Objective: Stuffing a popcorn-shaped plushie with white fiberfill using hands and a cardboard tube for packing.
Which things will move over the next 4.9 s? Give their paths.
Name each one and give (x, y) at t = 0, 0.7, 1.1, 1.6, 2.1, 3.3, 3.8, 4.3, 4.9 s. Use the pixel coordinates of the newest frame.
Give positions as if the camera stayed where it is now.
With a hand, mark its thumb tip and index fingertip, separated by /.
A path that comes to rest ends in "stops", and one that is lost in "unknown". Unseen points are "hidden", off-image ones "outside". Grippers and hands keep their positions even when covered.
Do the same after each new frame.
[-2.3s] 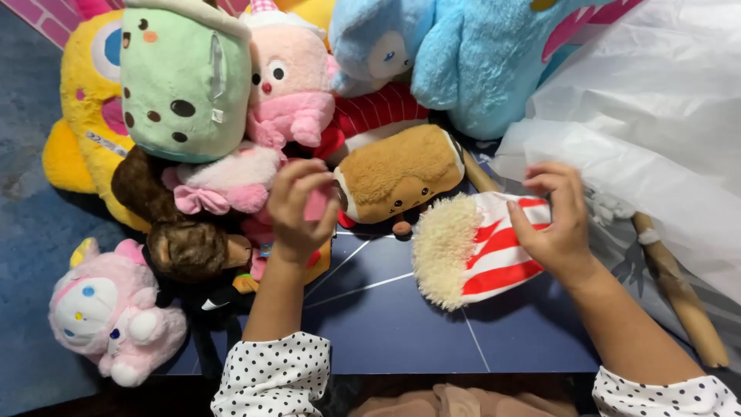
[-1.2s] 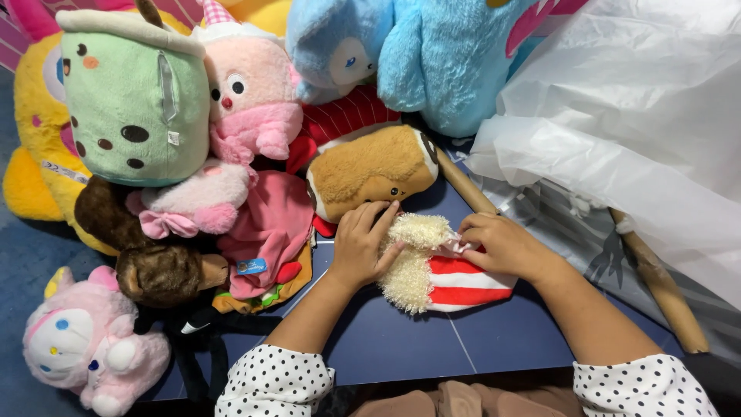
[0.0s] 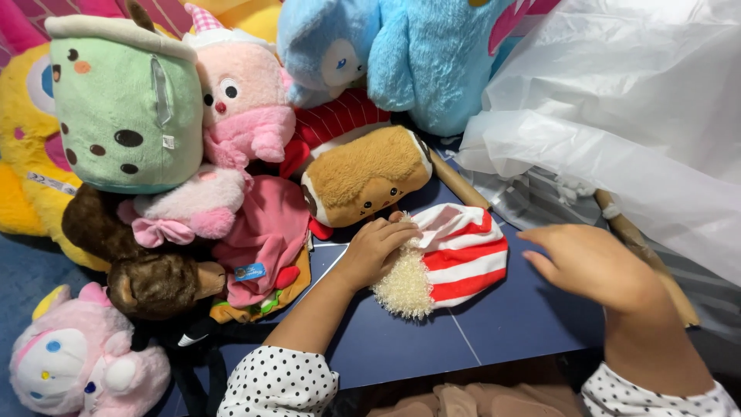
white plastic bag of fiberfill: (625, 133) (629, 114) (630, 108) (669, 130) (638, 99) (660, 107) (714, 110) stops
taped cardboard tube: (643, 249) (643, 249) (643, 249) (643, 249) (643, 249) (643, 249) (645, 210) hidden hidden

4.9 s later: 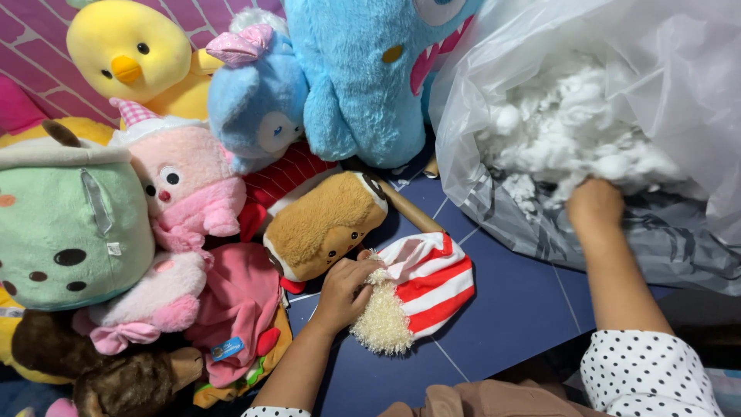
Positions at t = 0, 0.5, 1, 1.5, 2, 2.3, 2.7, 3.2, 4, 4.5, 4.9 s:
red-and-white striped popcorn plushie: (412, 290) (411, 292) (413, 291) (412, 293) (412, 291) (413, 292) (410, 289) (407, 297) (399, 280) (411, 268) (415, 262)
taped cardboard tube: hidden (531, 181) (557, 209) (583, 236) (607, 262) (607, 262) (622, 223) stops
slim cardboard tube: (411, 208) (411, 208) (411, 208) (411, 208) (411, 208) (411, 208) (411, 208) (401, 203) (396, 176) stops
left hand: (370, 281)/(384, 266) (368, 283)/(382, 266) (367, 283)/(383, 267) (366, 284)/(381, 268) (366, 284)/(381, 268) (367, 285)/(379, 266) (363, 277)/(368, 267) (366, 270)/(363, 285) (363, 257)/(376, 258) (396, 253)/(389, 235) (397, 257)/(397, 250)
right hand: (584, 192)/(585, 194) (557, 180)/(546, 180) unknown

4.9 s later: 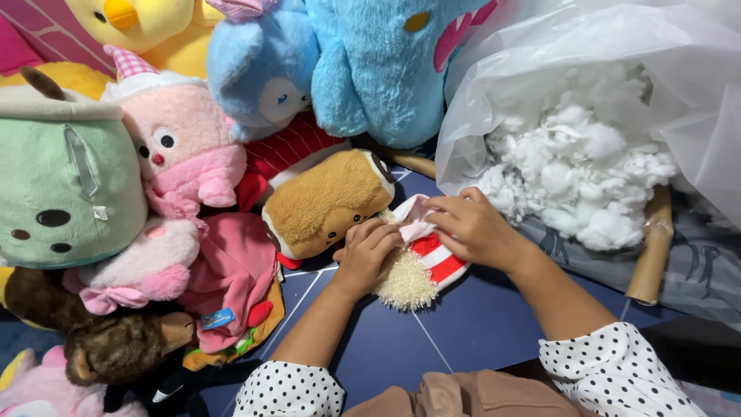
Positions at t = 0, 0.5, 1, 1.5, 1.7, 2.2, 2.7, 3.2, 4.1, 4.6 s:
red-and-white striped popcorn plushie: (419, 255) (431, 255) (429, 268) (424, 273) (420, 269) (417, 255) (409, 257) (412, 238) (411, 227) (412, 244)
small tuft of white fiberfill: (491, 191) (487, 192) (418, 218) (420, 233) (410, 229) hidden hidden hidden hidden hidden
left hand: (401, 248)/(402, 240) (406, 246)/(410, 245) (401, 252)/(407, 246) (405, 261)/(408, 253) (398, 252)/(397, 243) (390, 250)/(378, 211) (368, 247)/(370, 221) (372, 243)/(364, 230) (397, 254)/(407, 235) (400, 255)/(391, 249)
right hand: (437, 228)/(432, 215) (504, 204)/(485, 189) (422, 240)/(410, 211) (434, 242)/(428, 231) (426, 261)/(408, 226) (420, 253)/(432, 244) (425, 266)/(442, 239) (461, 220)/(458, 219) (438, 223)/(438, 197) (436, 244)/(422, 238)

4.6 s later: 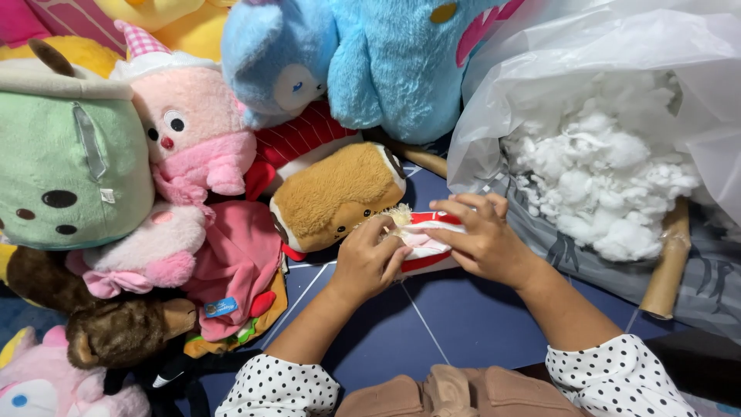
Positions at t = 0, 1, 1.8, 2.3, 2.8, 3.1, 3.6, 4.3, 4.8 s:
red-and-white striped popcorn plushie: (421, 241) (427, 234) (431, 234) (438, 236) (435, 224) (428, 228) (424, 233) (425, 233) (431, 231)
small tuft of white fiberfill: hidden hidden hidden (584, 142) (401, 244) (420, 241) hidden hidden hidden
left hand: (409, 252)/(399, 245) (418, 255)/(411, 236) (409, 244)/(413, 222) (409, 248)/(411, 220) (406, 258)/(401, 219) (413, 255)/(409, 221) (407, 258)/(407, 222) (410, 268)/(406, 213) (410, 257)/(416, 231)
right hand: (447, 243)/(433, 236) (432, 258)/(446, 226) (461, 226)/(460, 217) (614, 167)/(601, 130) (430, 243)/(422, 239) (437, 244)/(438, 244) (421, 267)/(446, 245) (421, 273)/(426, 234) (426, 249)/(436, 231)

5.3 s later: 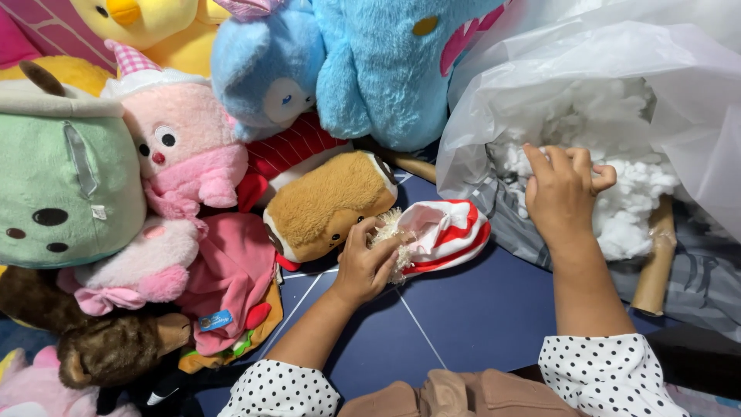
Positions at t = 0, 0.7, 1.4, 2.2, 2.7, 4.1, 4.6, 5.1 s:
red-and-white striped popcorn plushie: (431, 237) (417, 247) (420, 237) (413, 241) (416, 241) (427, 244) stops
small tuft of white fiberfill: (535, 168) (438, 230) (405, 247) hidden hidden hidden hidden hidden
large clump of white fiberfill: hidden hidden hidden hidden hidden (546, 184) (517, 173) (467, 201)
left hand: (392, 252)/(400, 238) (397, 258)/(404, 250) (396, 259)/(400, 249) (411, 275)/(405, 253) (411, 273)/(403, 253) (397, 269)/(399, 245) (402, 265)/(398, 247) (403, 266)/(399, 247)
right hand: (545, 178)/(525, 148) (451, 233)/(461, 197) (410, 277)/(409, 262) (421, 278)/(433, 262) (423, 251)/(428, 239) (568, 202)/(560, 168) (522, 171)/(554, 157) (487, 216)/(469, 178)

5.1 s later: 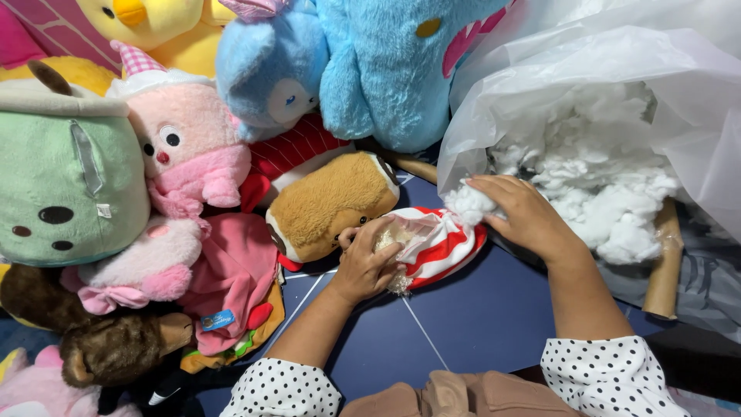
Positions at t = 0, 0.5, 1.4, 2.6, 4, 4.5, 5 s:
red-and-white striped popcorn plushie: (426, 246) (409, 253) (411, 264) (414, 243) (419, 245) stops
large clump of white fiberfill: (469, 203) (447, 232) (421, 249) (414, 247) (419, 243) (426, 235) (424, 237)
left hand: (405, 266)/(401, 248) (415, 275)/(411, 263) (401, 262)/(400, 258) (403, 263)/(405, 260) (410, 263)/(405, 254) stops
right hand: (489, 218)/(471, 180) (450, 235)/(479, 206) (436, 278)/(418, 220) (421, 270)/(408, 261) (421, 274)/(442, 257) (434, 261)/(438, 219) (426, 276)/(446, 246)

